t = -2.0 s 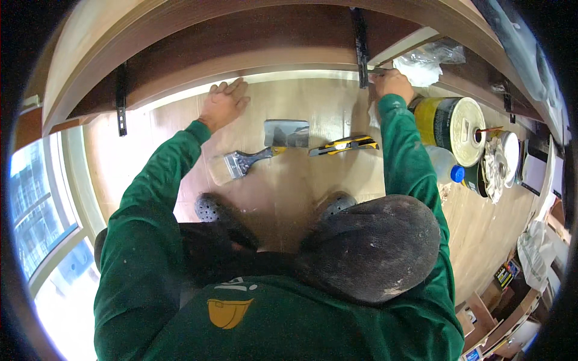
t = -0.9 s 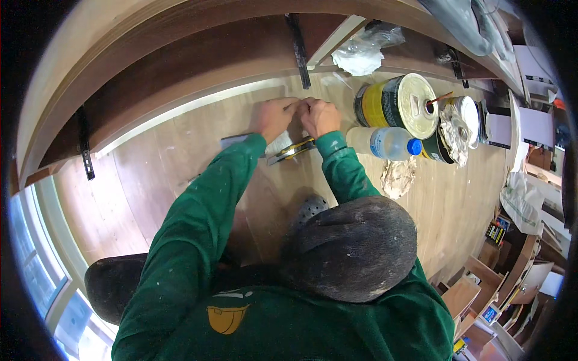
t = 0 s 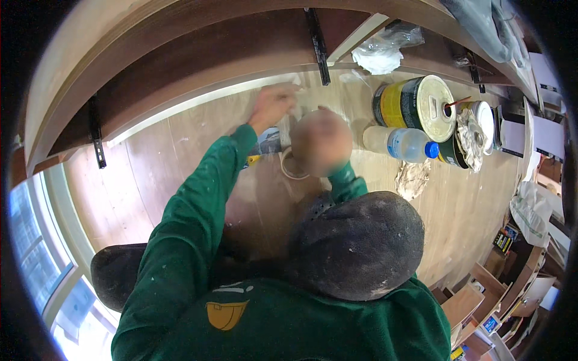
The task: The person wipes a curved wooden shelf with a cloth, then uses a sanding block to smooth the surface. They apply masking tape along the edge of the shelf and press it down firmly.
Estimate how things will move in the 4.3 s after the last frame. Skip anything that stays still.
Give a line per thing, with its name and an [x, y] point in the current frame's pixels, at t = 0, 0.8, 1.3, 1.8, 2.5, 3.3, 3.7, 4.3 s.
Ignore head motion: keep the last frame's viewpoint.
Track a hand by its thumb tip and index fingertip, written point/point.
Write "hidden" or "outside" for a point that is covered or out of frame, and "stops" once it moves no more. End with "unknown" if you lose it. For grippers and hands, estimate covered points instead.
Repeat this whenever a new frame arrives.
left hand: [291, 101]/[298, 92] [295, 102]/[301, 91] [293, 104]/[298, 93] [307, 106]/[310, 94] [292, 110]/[279, 87] [292, 109]/[282, 84] [284, 110]/[274, 86] [286, 110]/[274, 86]
right hand: [308, 122]/[321, 109] [331, 92]/[333, 79] [351, 83]/[355, 72] [315, 103]/[318, 97] [343, 75]/[343, 80] stops

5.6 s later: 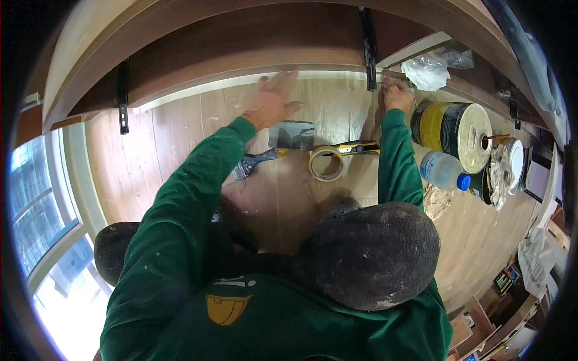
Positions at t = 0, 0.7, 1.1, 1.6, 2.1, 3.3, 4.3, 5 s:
strip of masking tape: [251, 79] [256, 75] [258, 77] [260, 76] [263, 76] [263, 77] [263, 76] [253, 77]
left hand: [301, 104]/[293, 74] [284, 103]/[274, 73] [336, 111]/[335, 79] [343, 108]/[344, 78] [346, 108]/[346, 78] [344, 108]/[346, 79] [347, 100]/[348, 76] [258, 103]/[258, 83]
right hand: [385, 77]/[389, 82] [383, 78]/[388, 80] [382, 78]/[386, 82] [381, 78]/[385, 82] [379, 79]/[383, 82] [380, 79]/[387, 83] [389, 82]/[390, 88] [354, 87]/[359, 88]

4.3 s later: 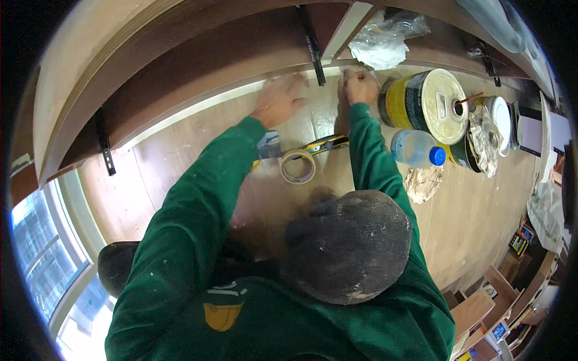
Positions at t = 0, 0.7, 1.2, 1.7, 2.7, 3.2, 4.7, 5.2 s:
grey sanding block: [269, 145] [269, 145] [269, 145] [269, 145] [263, 146] [166, 137] [260, 77] [244, 81]
strip of masking tape: [221, 97] [213, 100] [199, 107] stops
left hand: [306, 100]/[302, 76] [222, 123]/[219, 104] [134, 200]/[142, 185] [142, 148]/[155, 143] [255, 156]/[256, 142] [158, 138]/[172, 117] [260, 92]/[276, 71] [254, 92]/[267, 69]
right hand: [345, 70]/[349, 75] [310, 85]/[317, 84] [242, 108]/[234, 86] [280, 113]/[274, 103] [287, 128]/[279, 102] [276, 106]/[284, 73] [309, 141]/[307, 124] [328, 159]/[325, 147]

